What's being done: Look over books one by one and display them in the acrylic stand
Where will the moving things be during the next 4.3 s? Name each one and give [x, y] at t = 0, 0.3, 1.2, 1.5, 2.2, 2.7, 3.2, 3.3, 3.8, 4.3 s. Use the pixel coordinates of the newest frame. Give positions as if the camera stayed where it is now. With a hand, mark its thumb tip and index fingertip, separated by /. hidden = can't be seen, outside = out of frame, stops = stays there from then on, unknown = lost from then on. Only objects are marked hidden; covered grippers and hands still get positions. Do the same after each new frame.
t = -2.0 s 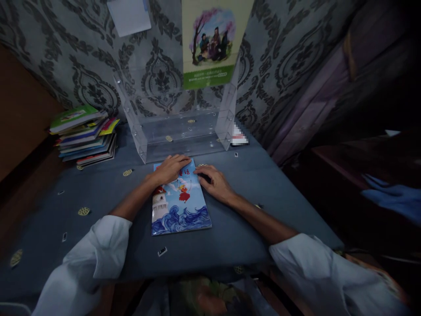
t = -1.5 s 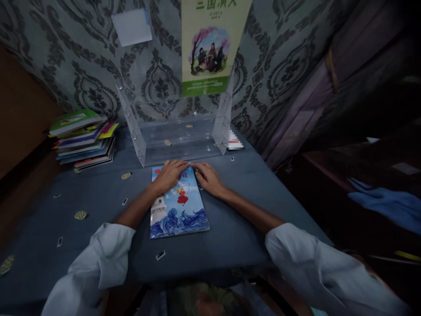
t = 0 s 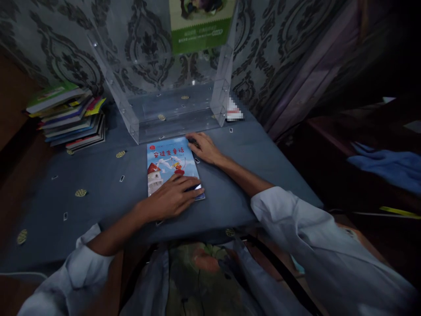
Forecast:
left hand: [194, 199]/[205, 193] [193, 203]/[205, 199] [195, 200]/[198, 193] [193, 198]/[196, 193] [176, 221]/[177, 197] [166, 220]/[164, 194] [160, 170]/[160, 157] [157, 163]/[159, 152] [153, 160]/[154, 145] [154, 160]/[154, 145]
right hand: [189, 144]/[183, 138] [188, 148]/[182, 141] [210, 197]/[197, 191] [211, 196]/[199, 190] [206, 203]/[198, 203] [201, 202]/[196, 205] [202, 202]/[194, 204] [201, 201]/[195, 204] [173, 193]/[164, 185] [172, 157]/[170, 145]

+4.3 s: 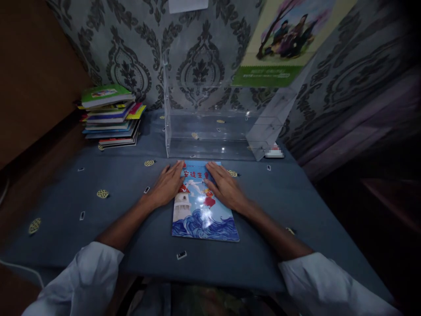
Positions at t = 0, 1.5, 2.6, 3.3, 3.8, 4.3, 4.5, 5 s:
blue illustrated fairy-tale book: [203, 197] [203, 197] [203, 197] [203, 197] [203, 197] [200, 202] [201, 205] [228, 197]
left hand: [183, 178]/[185, 163] [181, 177]/[185, 163] [200, 218]/[196, 191] [222, 181]/[222, 168] [186, 189]/[180, 173] unknown
right hand: [203, 181]/[202, 166] [210, 225]/[216, 196] [210, 224]/[214, 196] [209, 224]/[215, 197] [207, 222]/[212, 193] [206, 211]/[212, 188] [209, 207]/[213, 186] [239, 187]/[239, 155]

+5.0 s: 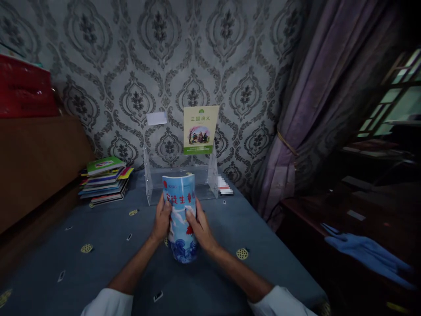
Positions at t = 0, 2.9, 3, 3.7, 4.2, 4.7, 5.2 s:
blue illustrated fairy-tale book: [181, 218] [197, 229] [194, 234] [193, 234] [202, 230] stops
right hand: [187, 211]/[190, 193] [210, 203]/[206, 211] [208, 204]/[206, 211] [206, 207]/[202, 208] [211, 204]/[212, 201] [210, 204]/[207, 201] [199, 212]/[193, 207]

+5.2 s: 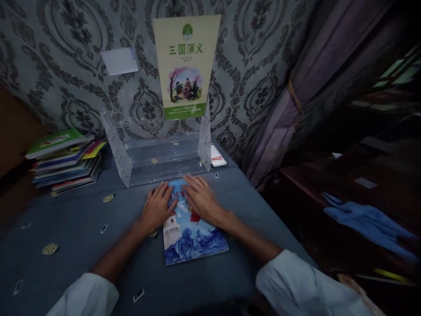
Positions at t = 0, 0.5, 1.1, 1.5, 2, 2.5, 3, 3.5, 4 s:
left hand: [175, 200]/[173, 188] [175, 199]/[173, 188] [175, 199]/[173, 188] [174, 199]/[174, 187] [175, 199]/[174, 186] [181, 196]/[182, 183] [187, 193]/[188, 182] [193, 191]/[195, 180] [193, 190]/[197, 181]
right hand: [186, 193]/[179, 187] [178, 201]/[171, 189] [187, 193]/[184, 183] [195, 189]/[190, 180] [195, 188]/[188, 178] [197, 188]/[190, 181] [199, 193]/[193, 187] [202, 197]/[194, 193] [208, 209]/[199, 205]

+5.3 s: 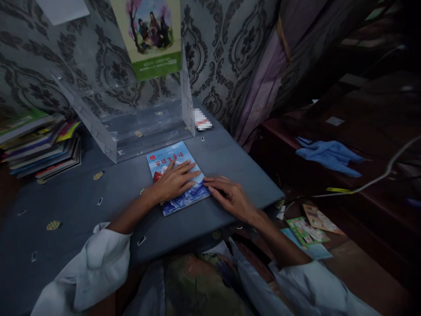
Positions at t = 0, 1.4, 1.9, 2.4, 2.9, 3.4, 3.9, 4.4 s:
left hand: [194, 183]/[200, 174] [179, 216]/[189, 205] [165, 227]/[173, 218] [166, 225]/[173, 215] [159, 191]/[163, 182] [153, 166]/[155, 158] stops
right hand: [209, 188]/[200, 187] [213, 195]/[205, 196] [180, 226]/[166, 218] [212, 210]/[199, 197] [212, 210]/[199, 197] [205, 201]/[195, 195] [165, 184]/[159, 170] [172, 159]/[173, 146]

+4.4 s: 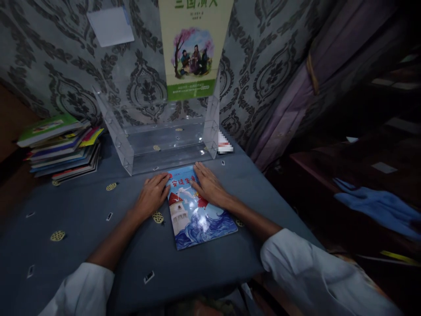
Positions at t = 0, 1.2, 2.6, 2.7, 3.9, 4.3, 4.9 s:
blue illustrated fairy-tale book: [197, 203] [197, 203] outside hidden [191, 36] [193, 34] [192, 39]
left hand: [169, 185]/[171, 176] [168, 182]/[165, 173] outside outside unknown
right hand: [189, 181]/[191, 166] [202, 214]/[205, 187] [265, 15]/[257, 10] outside [221, 41]/[219, 33] [216, 48]/[208, 50] [217, 49]/[208, 53]

